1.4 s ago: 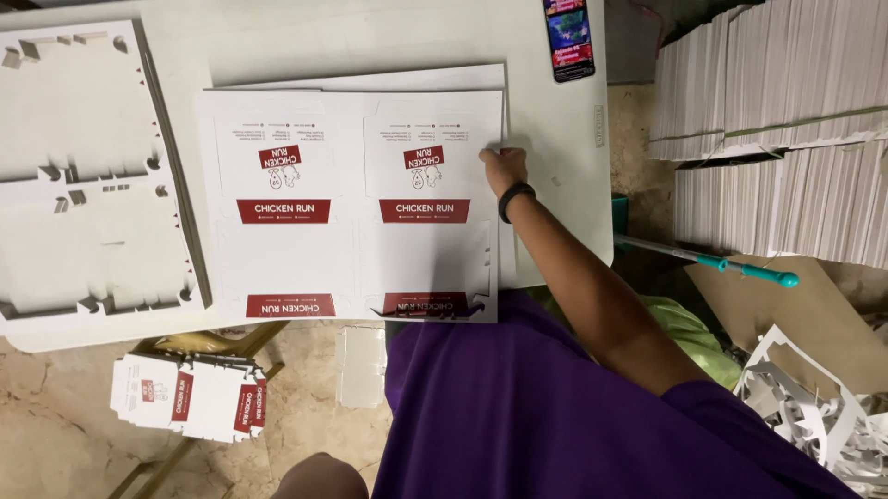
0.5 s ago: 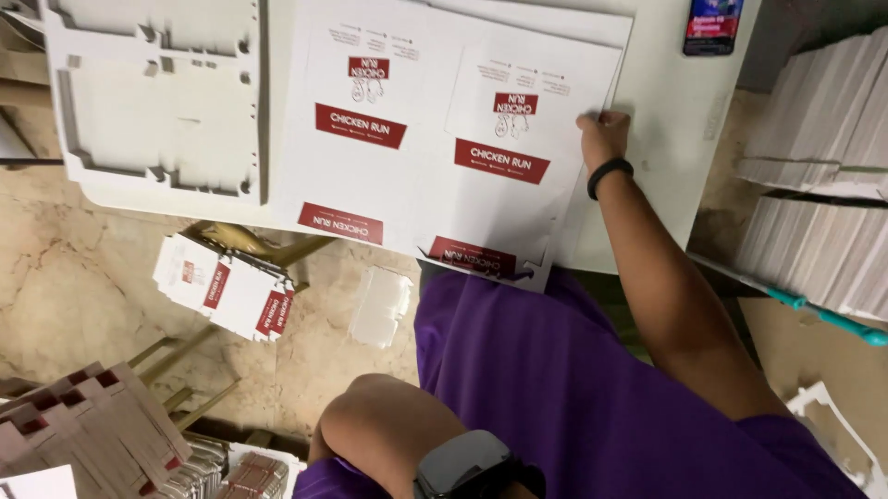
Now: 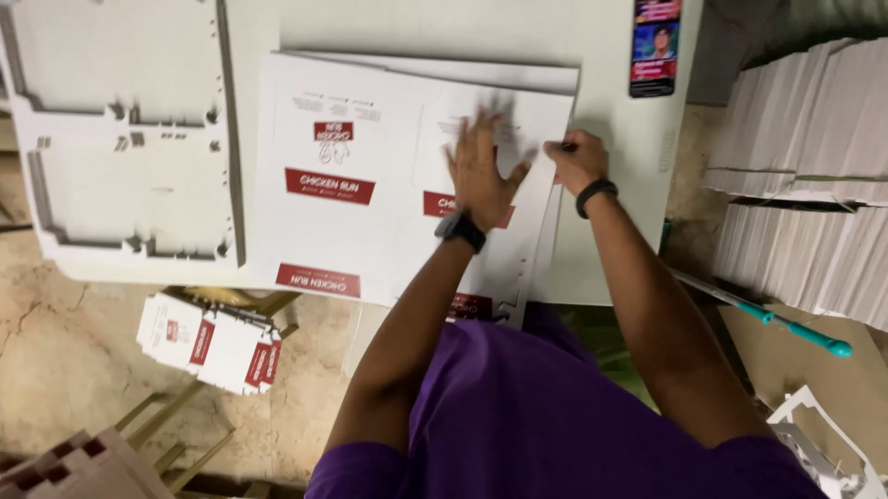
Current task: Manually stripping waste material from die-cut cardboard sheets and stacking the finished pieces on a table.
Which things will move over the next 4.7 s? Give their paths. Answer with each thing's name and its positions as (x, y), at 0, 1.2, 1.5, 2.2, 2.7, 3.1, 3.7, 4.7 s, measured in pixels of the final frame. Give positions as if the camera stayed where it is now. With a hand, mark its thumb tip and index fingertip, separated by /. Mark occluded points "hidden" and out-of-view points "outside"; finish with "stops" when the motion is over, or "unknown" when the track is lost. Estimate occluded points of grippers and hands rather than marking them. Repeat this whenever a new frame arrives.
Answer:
batch of printed die-cut cardboard sheets: (409, 191) (407, 192) (398, 186) (402, 189) (405, 188) (398, 180) (394, 181) (384, 180)
left hand: (527, 167)/(499, 115) (534, 164)/(485, 102) (516, 154)/(480, 109) (505, 149)/(482, 114) (520, 223)/(502, 143) (523, 216)/(503, 146) (524, 210)/(500, 144) (451, 161)/(445, 119)
right hand: (548, 145)/(556, 143) (539, 122)/(559, 134) (512, 141)/(533, 161) (500, 135)/(507, 127) (540, 158)/(538, 166) (534, 173)/(518, 184) (541, 151)/(539, 191) (518, 163)/(516, 157)

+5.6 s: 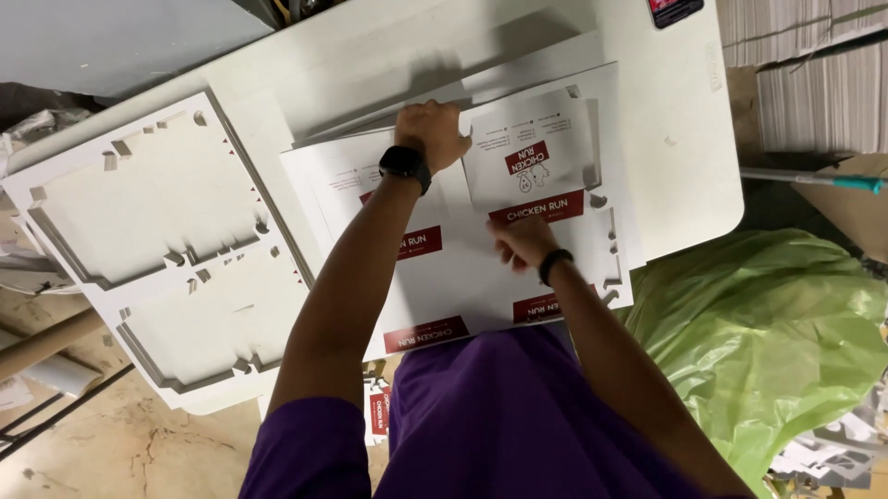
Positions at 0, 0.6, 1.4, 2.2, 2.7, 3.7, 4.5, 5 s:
batch of printed die-cut cardboard sheets: (451, 229) (442, 229) (468, 234) (457, 226) (465, 238) (467, 236) (467, 236) (458, 262)
left hand: (469, 143)/(449, 133) (449, 251)/(445, 257) (494, 275)/(474, 305) (464, 351)/(461, 365) (472, 325)/(462, 324) (522, 323)/(511, 324) (473, 330)/(497, 335) (500, 324)/(511, 346)
right hand: (494, 224)/(502, 240) (478, 232)/(493, 249) (477, 223)/(497, 245) (494, 235)/(501, 252) (502, 323)/(530, 322) (505, 329)/(539, 316) (510, 336)/(543, 325) (521, 326)/(545, 323)

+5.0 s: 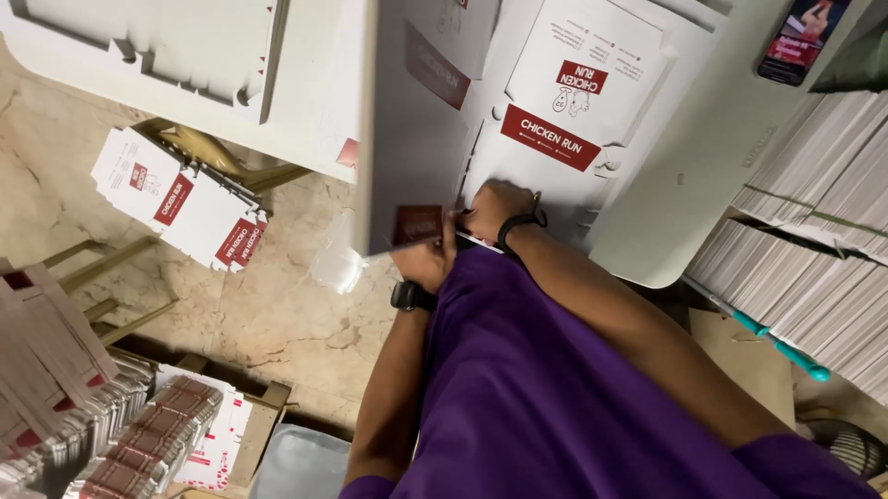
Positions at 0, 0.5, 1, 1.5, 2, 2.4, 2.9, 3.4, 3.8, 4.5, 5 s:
batch of printed die-cut cardboard sheets: (451, 118) (466, 101) (473, 95) (471, 95) (476, 98) (490, 104) (474, 101) (510, 125) (504, 122) (492, 120) (479, 110)
bunch of Chicken Run box blanks: hidden hidden hidden hidden hidden hidden (544, 174) (553, 183) (703, 282) (872, 282) (859, 226)
left hand: (443, 204)/(432, 238) (436, 205)/(429, 244) (410, 189)/(405, 235) (435, 223)/(407, 251) (519, 243)/(518, 225) (544, 275)/(582, 260) (526, 261)/(576, 236) (500, 256)/(538, 195) (531, 273)/(566, 228) (505, 225)/(523, 196) (552, 283)/(565, 249)
right hand: (457, 224)/(481, 236) (458, 215)/(479, 215) (453, 219)/(478, 230) (535, 197)/(534, 200) (557, 256)/(577, 257) (569, 269)/(596, 259) (546, 259)/(546, 262) (548, 236)/(534, 244) (724, 357)/(753, 359) outside (885, 344)/outside

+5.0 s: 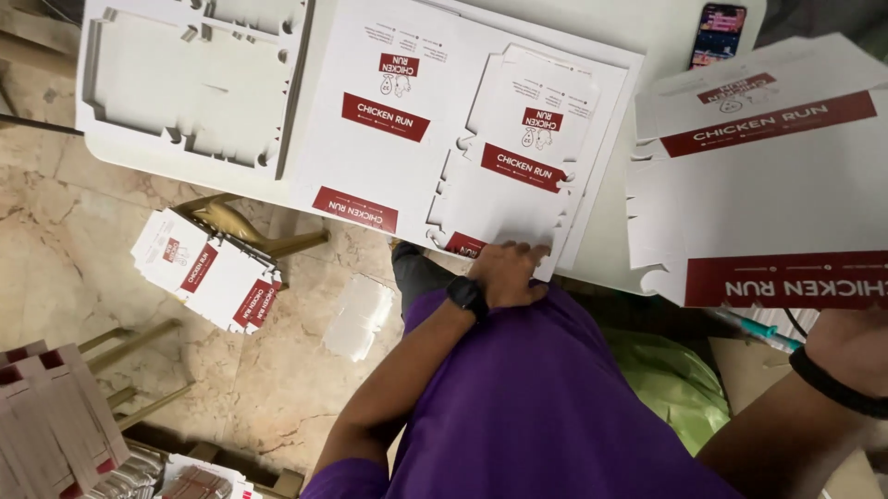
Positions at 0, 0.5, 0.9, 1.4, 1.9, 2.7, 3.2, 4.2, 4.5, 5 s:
batch of printed die-cut cardboard sheets: (451, 139) (437, 140) (439, 141) (447, 136) (431, 130) (429, 132) (458, 138) (470, 121) stops
bunch of Chicken Run box blanks: (777, 173) (800, 228) (811, 236) (800, 242) (654, 219) (593, 213) (820, 358) (467, 196) (473, 187) (481, 182)
left hand: (537, 281)/(544, 250) (542, 285)/(537, 248) (554, 269)/(551, 258) (472, 217)/(489, 214) (347, 176)/(357, 174) (399, 212)/(408, 199) (568, 260)/(569, 232) (396, 196)/(314, 183) (392, 195)/(329, 158) (385, 185)/(294, 158)
right hand: (835, 269)/(847, 257) (868, 349)/(853, 356) (886, 330)/(858, 339) outside (680, 329)/(665, 352) (626, 281)/(638, 289) (844, 468)/outside (598, 197)/(648, 159) (591, 194)/(633, 154) (577, 195)/(624, 153)

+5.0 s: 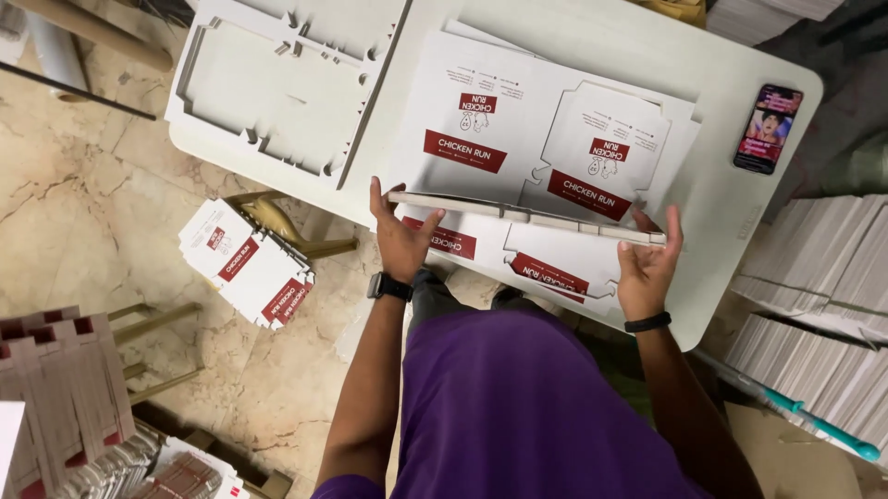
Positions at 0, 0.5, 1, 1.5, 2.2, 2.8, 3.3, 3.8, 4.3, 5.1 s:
bunch of Chicken Run box blanks: (524, 218) (527, 234) (531, 212) (343, 288) (228, 253) (235, 257) stops
left hand: (441, 210)/(366, 175) (430, 217)/(414, 199) (409, 227)/(391, 220) (204, 366)/(208, 365) (390, 444)/(386, 442) (318, 405)/(319, 400) (367, 208)/(370, 197) (441, 134)/(411, 117) (458, 130)/(413, 102) (520, 190)/(530, 114)
right hand: (621, 245)/(673, 212) (621, 250)/(641, 239) (631, 203)/(643, 189) (352, 224)/(353, 193) (219, 267)/(223, 268) (289, 304)/(294, 300) (539, 185)/(542, 187) (522, 140)/(557, 138) (545, 114)/(560, 124) (565, 73)/(549, 113)

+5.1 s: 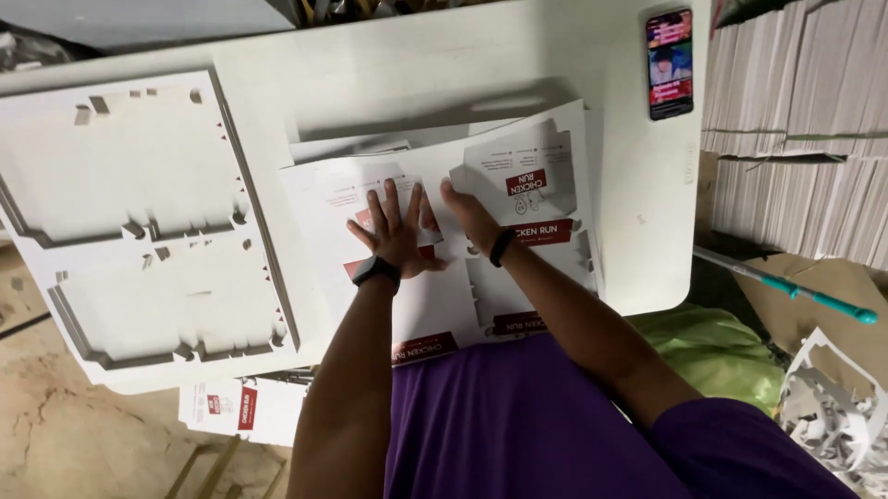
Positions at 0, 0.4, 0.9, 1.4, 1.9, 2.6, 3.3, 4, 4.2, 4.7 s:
batch of printed die-cut cardboard sheets: (451, 243) (446, 241) (441, 241) (431, 242) (457, 248) (469, 243) (464, 248) (457, 248) (454, 243) (456, 236)
left hand: (450, 269)/(417, 186) (444, 264)/(412, 198) (435, 255)/(416, 206) (311, 226)/(279, 214) (334, 204)/(322, 202) (336, 217)/(331, 223) (346, 230)/(329, 243) (310, 223)/(335, 235) (306, 217)/(331, 250) (337, 254)/(358, 275)
right hand: (427, 180)/(435, 197) (432, 184)/(425, 242) (418, 219)/(418, 249) (412, 227)/(411, 251) (462, 199)/(460, 203) (340, 227)/(358, 233) (339, 225)/(356, 230) (329, 280)/(365, 290) (334, 280)/(365, 288) (348, 261)/(369, 271)

